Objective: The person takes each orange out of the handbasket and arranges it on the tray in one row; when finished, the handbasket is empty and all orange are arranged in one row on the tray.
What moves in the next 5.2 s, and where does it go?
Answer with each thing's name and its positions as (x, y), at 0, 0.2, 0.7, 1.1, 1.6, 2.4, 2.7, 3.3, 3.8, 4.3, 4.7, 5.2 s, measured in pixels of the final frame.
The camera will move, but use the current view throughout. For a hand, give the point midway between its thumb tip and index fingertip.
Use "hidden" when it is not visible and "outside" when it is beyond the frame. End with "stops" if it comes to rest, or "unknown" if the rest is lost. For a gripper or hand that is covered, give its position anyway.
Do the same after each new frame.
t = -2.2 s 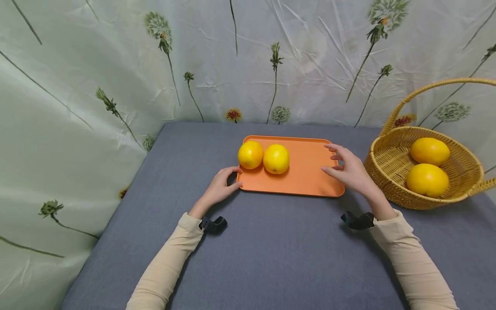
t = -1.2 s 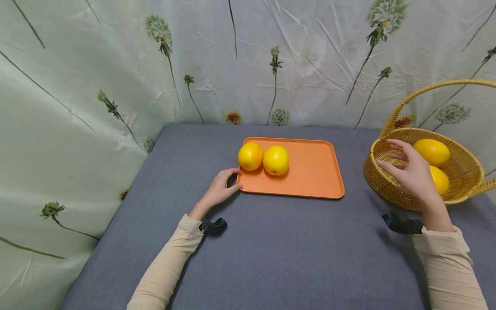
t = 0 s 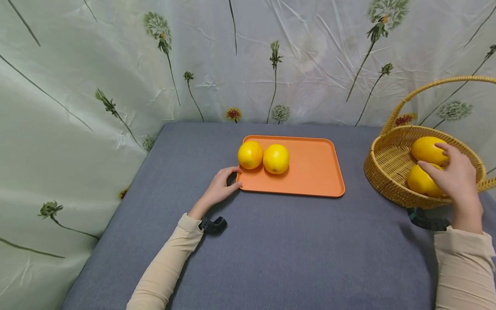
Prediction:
orange: (425, 180) (425, 180) (413, 174) (413, 175) (418, 173) (419, 159) (419, 154) (413, 151) (404, 150) (396, 149) (385, 151) (369, 152)
right hand: (433, 151) (436, 155) (414, 165) (409, 167) (412, 165) (413, 154) (415, 152) (408, 149) (400, 149) (393, 149) (382, 152) (365, 153)

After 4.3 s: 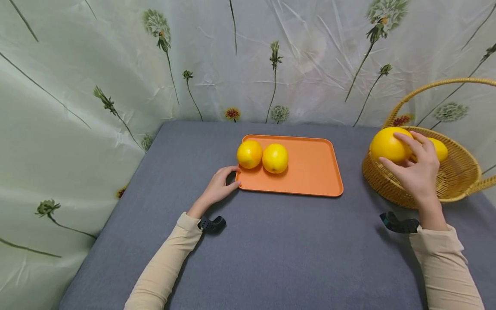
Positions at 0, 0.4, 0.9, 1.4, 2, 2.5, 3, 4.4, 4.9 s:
orange: (391, 146) (381, 147) (365, 149) (350, 149) (334, 151) (318, 156) (309, 158) (302, 160) (302, 160)
right hand: (389, 148) (378, 150) (362, 152) (346, 151) (330, 154) (313, 158) (304, 159) stops

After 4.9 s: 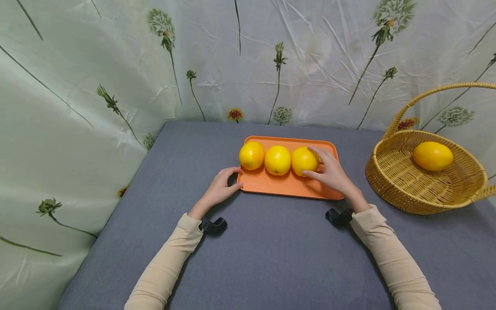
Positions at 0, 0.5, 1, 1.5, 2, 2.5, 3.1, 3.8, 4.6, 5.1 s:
right hand: (304, 159) (306, 160) (317, 159) (331, 157) (352, 154) (375, 151) (412, 142) (423, 133) (428, 138) (429, 144)

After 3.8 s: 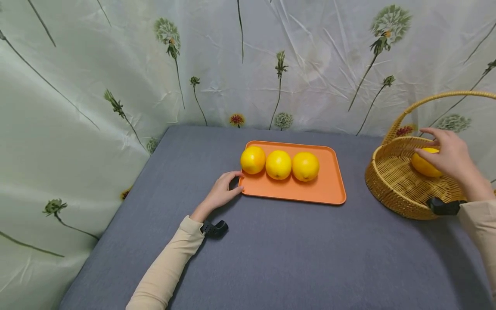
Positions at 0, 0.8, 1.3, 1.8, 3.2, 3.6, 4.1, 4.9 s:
orange: (429, 163) (429, 163) (427, 161) hidden (424, 157) (421, 154) (417, 152) (397, 152)
right hand: (421, 139) (426, 143) (426, 149) unknown

